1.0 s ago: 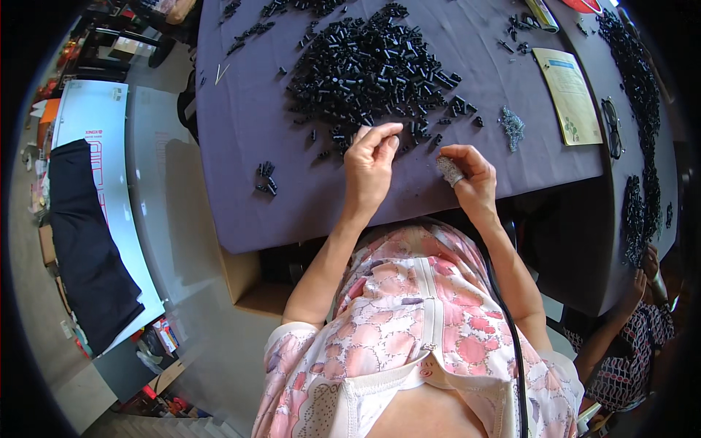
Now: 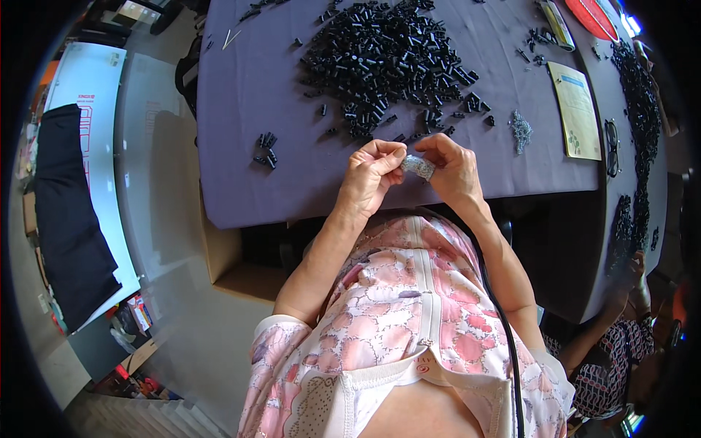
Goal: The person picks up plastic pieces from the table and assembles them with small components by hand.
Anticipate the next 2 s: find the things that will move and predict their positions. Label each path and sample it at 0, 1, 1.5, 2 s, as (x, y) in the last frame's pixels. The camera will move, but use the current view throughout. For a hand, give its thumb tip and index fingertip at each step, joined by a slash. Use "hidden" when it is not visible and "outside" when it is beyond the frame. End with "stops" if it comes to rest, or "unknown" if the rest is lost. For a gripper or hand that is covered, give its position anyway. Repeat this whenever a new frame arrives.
small black cylindrical plastic piece: (402, 157) (389, 142) stops
left hand: (398, 148)/(399, 146) (378, 139)/(379, 132) (384, 144)/(383, 133) (384, 148)/(384, 134)
right hand: (422, 163)/(420, 148) (412, 157)/(407, 142) (406, 159)/(402, 148) (410, 159)/(404, 147)

